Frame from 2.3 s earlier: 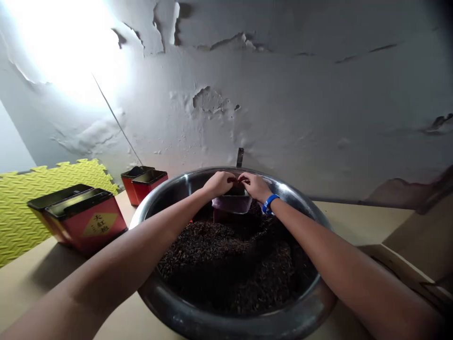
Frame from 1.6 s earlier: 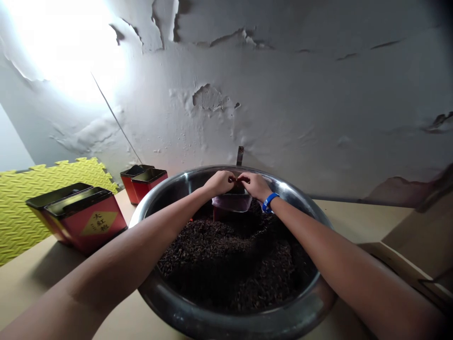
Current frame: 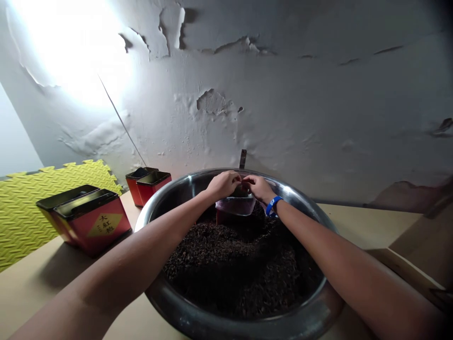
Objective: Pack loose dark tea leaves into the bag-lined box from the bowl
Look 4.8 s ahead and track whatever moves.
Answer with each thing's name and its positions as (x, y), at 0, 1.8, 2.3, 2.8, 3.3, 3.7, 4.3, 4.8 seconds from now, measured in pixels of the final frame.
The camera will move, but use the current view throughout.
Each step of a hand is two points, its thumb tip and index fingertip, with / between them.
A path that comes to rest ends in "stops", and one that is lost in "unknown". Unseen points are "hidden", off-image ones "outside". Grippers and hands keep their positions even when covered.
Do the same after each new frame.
left hand: (239, 183)/(241, 182) (237, 186)/(237, 186) (233, 184)/(235, 184) (229, 188)/(230, 183) (224, 186)/(231, 185) (227, 182)/(232, 183) (273, 249)/(275, 233) (296, 295)/(300, 260)

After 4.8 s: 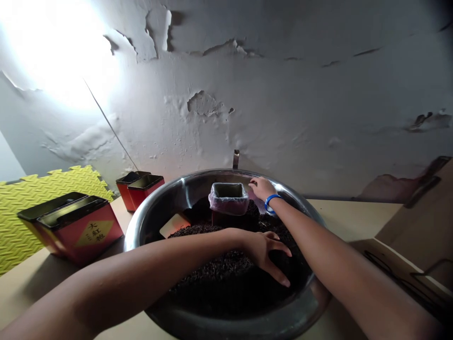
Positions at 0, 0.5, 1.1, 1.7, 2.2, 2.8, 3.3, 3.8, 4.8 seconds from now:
handful of dark tea leaves: hidden (278, 255) (251, 187) (228, 179) hidden hidden hidden hidden hidden
left hand: (286, 289)/(291, 255) (281, 275)/(288, 264) (256, 193)/(261, 189) (231, 183)/(235, 179) (228, 182)/(235, 175) (233, 185)/(237, 174) (232, 183)/(238, 176) (241, 187)/(246, 186) (273, 251)/(278, 232)

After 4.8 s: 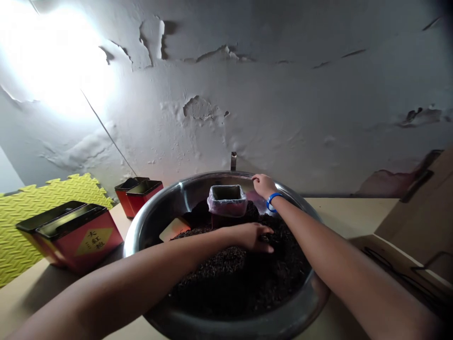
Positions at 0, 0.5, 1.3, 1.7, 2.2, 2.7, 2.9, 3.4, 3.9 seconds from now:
handful of dark tea leaves: (265, 238) (260, 235) (221, 181) (224, 185) (226, 189) hidden hidden hidden hidden
handful of dark tea leaves: hidden hidden hidden hidden hidden hidden (271, 265) (251, 246) (244, 208)
left hand: (272, 252)/(276, 233) (264, 247)/(268, 239) (226, 186)/(227, 180) (228, 190)/(229, 184) (231, 190)/(229, 189) (265, 228)/(263, 228) (281, 288)/(285, 266) (251, 259)/(263, 260) (250, 216)/(254, 212)
right hand: (256, 180)/(251, 180) (253, 184)/(249, 185) (250, 188)/(246, 190) (248, 188)/(244, 191) (247, 188)/(243, 190) (250, 190)/(247, 193) (248, 191)/(245, 194) (245, 188)/(243, 193) (243, 189)/(242, 194)

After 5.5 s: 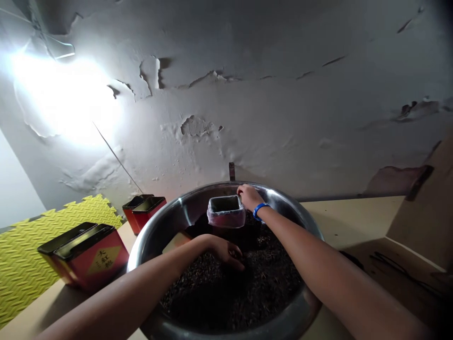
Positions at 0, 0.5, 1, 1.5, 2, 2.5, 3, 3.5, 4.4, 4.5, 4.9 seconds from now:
handful of dark tea leaves: hidden (233, 259) (231, 239) (221, 200) (221, 202) (221, 205) hidden hidden hidden hidden hidden
left hand: (244, 274)/(242, 258) (231, 282)/(239, 261) (234, 255)/(242, 245) (225, 204)/(228, 197) (223, 206)/(227, 203) (226, 209)/(229, 207) (222, 205)/(225, 204) (221, 205)/(223, 202) (209, 246)/(207, 245) (207, 249)/(207, 246) (205, 240)/(208, 238)
right hand: (242, 196)/(238, 197) (240, 191)/(235, 192) (258, 229)/(259, 231) (259, 231)/(258, 230) unknown

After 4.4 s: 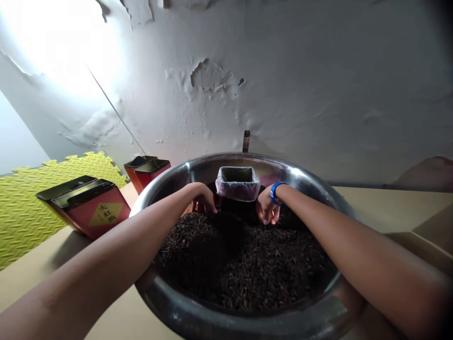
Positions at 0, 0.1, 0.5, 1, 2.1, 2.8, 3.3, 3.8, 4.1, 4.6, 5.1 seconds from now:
left hand: (215, 216)/(213, 214) (213, 218)/(212, 214) (211, 209)/(214, 207) (213, 180)/(215, 180) (231, 170)/(236, 169) (232, 169)/(239, 169) (232, 170)/(239, 169) (233, 171)/(240, 171) (237, 170)/(239, 171) stops
right hand: (255, 222)/(258, 217) (253, 218)/(258, 213) (264, 205)/(268, 203) (257, 164)/(255, 167) (240, 169)/(237, 170) (239, 167)/(237, 171) (238, 168)/(237, 170) stops

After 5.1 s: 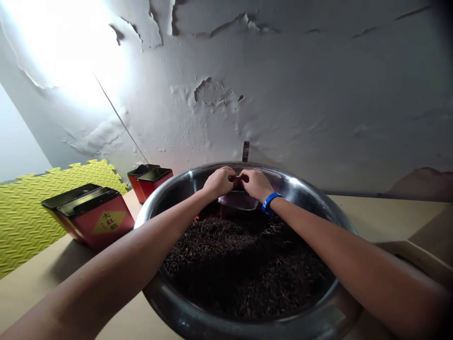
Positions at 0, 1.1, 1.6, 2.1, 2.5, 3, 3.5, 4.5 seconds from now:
left hand: (237, 181)/(238, 181) (234, 179)/(239, 180) (233, 179)/(240, 181) (234, 177)/(236, 179) (245, 170)/(250, 171) (240, 232)/(242, 238) (238, 235)/(241, 238) (248, 227)/(251, 229)
right hand: (242, 180)/(239, 180) (243, 178)/(238, 178) (245, 179)/(240, 179) (243, 177)/(241, 179) (252, 174)/(247, 175) stops

